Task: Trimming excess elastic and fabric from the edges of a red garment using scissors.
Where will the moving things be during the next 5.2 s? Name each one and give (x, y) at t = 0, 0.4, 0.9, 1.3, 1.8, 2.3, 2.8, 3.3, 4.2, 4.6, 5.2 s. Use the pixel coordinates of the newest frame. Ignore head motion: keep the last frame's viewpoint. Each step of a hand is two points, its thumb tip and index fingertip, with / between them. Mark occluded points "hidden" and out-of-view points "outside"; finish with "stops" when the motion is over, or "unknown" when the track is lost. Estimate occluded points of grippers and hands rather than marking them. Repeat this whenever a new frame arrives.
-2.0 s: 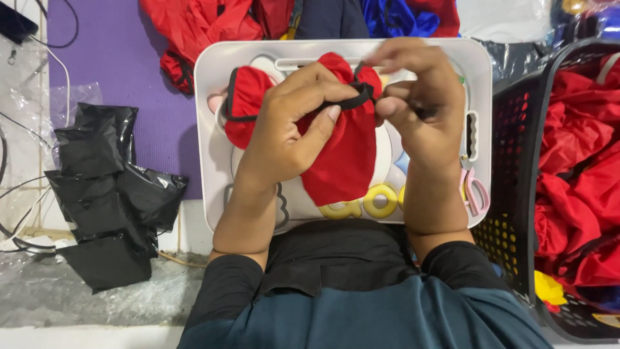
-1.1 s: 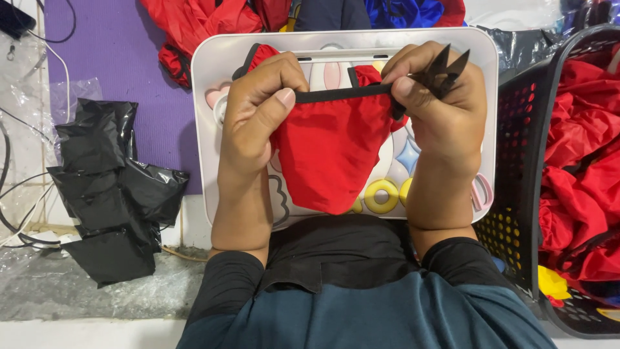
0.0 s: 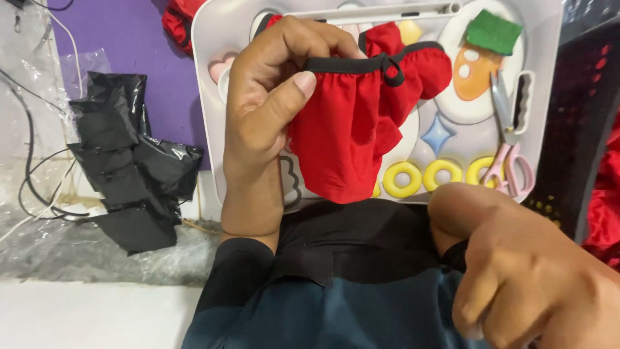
red garment with black elastic trim: (349, 116) (355, 110) (356, 119) (344, 124) (346, 122) (345, 120) (349, 97) (355, 110) (346, 115) (339, 131) (344, 123)
black thread snips: (456, 71) (469, 87) (487, 110) (445, 41) (481, 12) (444, 35) (429, 98) (462, 100) (469, 40) (414, 83) (496, 25)
left hand: (312, 80)/(323, 76) (306, 75)/(317, 71) (343, 86)/(355, 78) (311, 67)/(309, 87) (273, 59)/(275, 88) (314, 64)/(318, 63) (300, 39)/(302, 64) (270, 50)/(290, 61) (301, 56)/(322, 60) (324, 73)/(339, 69) (261, 52)/(260, 98)
right hand: (512, 301)/(551, 279) (557, 318)/(563, 308) (434, 107)/(427, 68) (405, 45)/(405, 50) (439, 23)/(435, 31) (403, 32)/(405, 32) (433, 37)/(442, 66) (463, 13)/(452, 33) (441, 5)/(421, 6) (358, 70)/(353, 68) (438, 37)/(437, 32)

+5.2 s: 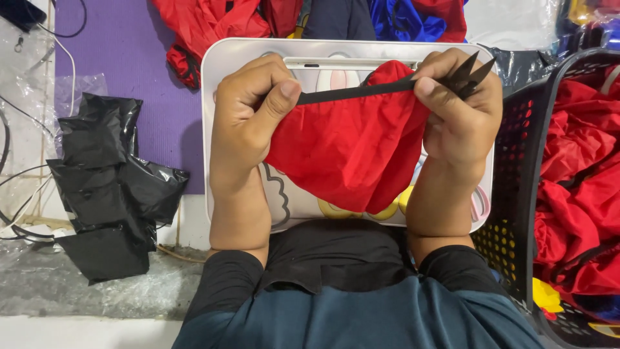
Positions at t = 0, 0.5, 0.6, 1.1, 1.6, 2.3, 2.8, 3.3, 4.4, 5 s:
red garment with black elastic trim: (349, 142) (352, 142) (352, 141) (345, 147) (345, 145) (353, 141) (352, 145) (352, 151) (359, 150) (353, 148)
black thread snips: (463, 78) (468, 74) (458, 75) (420, 113) (387, 127) (423, 134) (433, 91) (419, 115) (417, 107) (431, 101)
left hand: (295, 78)/(283, 115) (304, 82)/(295, 114) (318, 96)/(315, 113) (327, 100)/(338, 103) (324, 70)/(313, 88) (319, 76)/(318, 86) (326, 92)/(337, 94) (343, 104)/(340, 110) (345, 106)/(350, 105) (333, 104)/(325, 112)
right hand: (421, 83)/(421, 79) (425, 78)/(422, 77) (417, 77)/(416, 77) (374, 99)/(373, 74) (372, 75)/(374, 83) (409, 69)/(405, 70) (403, 62)/(394, 62) (375, 103)/(380, 118) (378, 92)/(373, 85) (391, 92)/(391, 100)

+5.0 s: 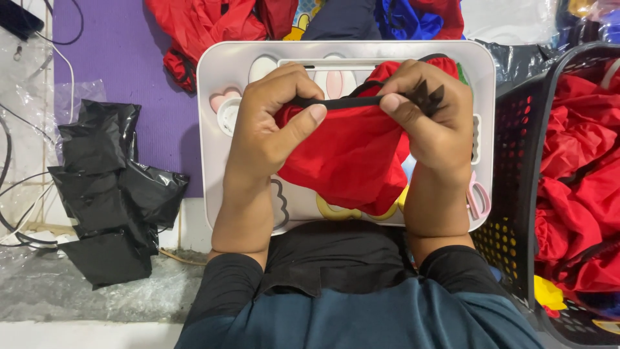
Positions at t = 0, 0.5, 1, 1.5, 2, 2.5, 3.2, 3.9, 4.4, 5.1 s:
red garment with black elastic trim: (347, 150) (351, 150) (343, 147) (340, 149) (344, 149) (342, 144) (342, 148) (337, 139) (337, 146) (339, 133)
black thread snips: (424, 101) (423, 94) (400, 111) (414, 161) (436, 147) (435, 89) (453, 94) (491, 71) (441, 113) (439, 152)
left hand: (324, 107)/(317, 115) (329, 103)/(330, 93) (313, 80)/(324, 76) (288, 84)/(288, 106) (311, 84)/(313, 92) (316, 89)/(315, 110) (298, 92)/(293, 118) (253, 78)/(251, 115) (310, 94)/(290, 102) (279, 76)/(282, 100)
right hand: (384, 93)/(385, 101) (387, 78)/(384, 85) (359, 91)/(382, 74) (422, 92)/(415, 107) (396, 116)/(411, 110) (398, 57)/(406, 49) (406, 86)/(409, 88) (442, 65)/(448, 72) (391, 89)/(402, 80) (429, 78)/(432, 99)

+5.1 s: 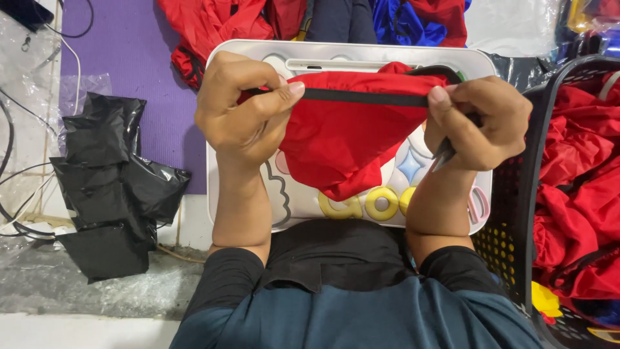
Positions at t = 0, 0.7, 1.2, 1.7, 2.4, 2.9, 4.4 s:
red garment with black elastic trim: (349, 130) (350, 131) (342, 141) (347, 135) (353, 136) stops
black thread snips: (445, 152) (465, 87) (396, 131) (438, 99) (448, 95) (437, 84) (419, 87)
left hand: (294, 72)/(296, 95) (317, 81)/(313, 105) (336, 102)/(334, 107) (331, 102)/(320, 104) (365, 103)/(335, 101) (367, 95)/(344, 96) (341, 81)/(314, 103)
right hand: (438, 80)/(440, 101) (427, 65)/(421, 70) (353, 124)/(354, 92) (398, 96)/(387, 103) (406, 90)/(394, 99) (397, 84)/(401, 74) (398, 90)/(400, 59)

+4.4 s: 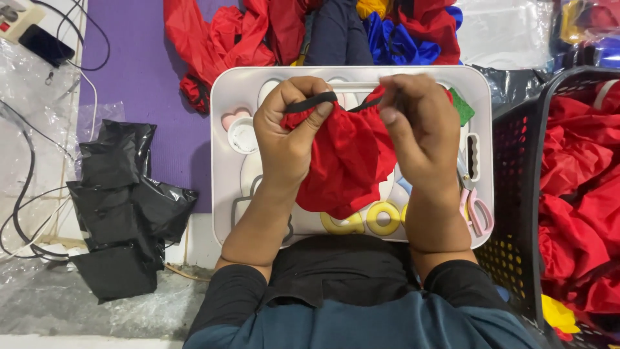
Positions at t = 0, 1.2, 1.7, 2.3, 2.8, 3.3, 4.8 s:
black thread snips: (405, 105) (382, 107) (367, 119) (398, 115) (397, 119) (429, 164) (443, 116)
left hand: (331, 102)/(307, 124) (336, 106)/(313, 132) (338, 109)/(316, 132) (354, 124)/(338, 125) (334, 102)/(337, 98) (292, 96)/(303, 115) (325, 111)/(328, 115)
right hand: (384, 109)/(386, 80) (367, 112)/(374, 87) (354, 122)/(358, 103) (361, 123)/(361, 103) (376, 93)/(385, 97) (433, 97)/(428, 114) (411, 82)/(414, 74)

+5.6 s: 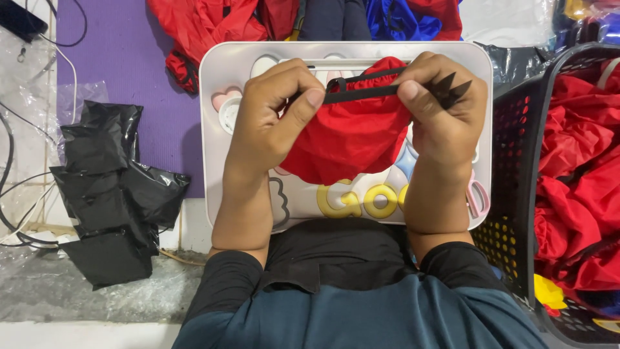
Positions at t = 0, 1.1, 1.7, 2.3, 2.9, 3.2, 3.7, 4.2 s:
red garment with black elastic trim: (349, 130) (350, 135) (348, 129) (342, 133) (349, 134) (350, 129) (356, 120) (358, 121)
black thread snips: (447, 93) (421, 103) (411, 81) (370, 96) (417, 106) (422, 126) (422, 154) (420, 154)
left hand: (320, 89)/(315, 112) (354, 110)/(321, 108) (344, 98)/(313, 91) (343, 102)/(312, 98) (354, 114)/(332, 98) (339, 105)/(342, 97) (302, 85)/(303, 104) (294, 88)/(304, 102)
right hand: (403, 83)/(399, 87) (382, 94)/(371, 98) (393, 91)/(411, 55) (373, 100)/(376, 83) (393, 109)/(414, 79) (388, 92)/(400, 90) (432, 95)/(433, 105) (435, 90)/(434, 107)

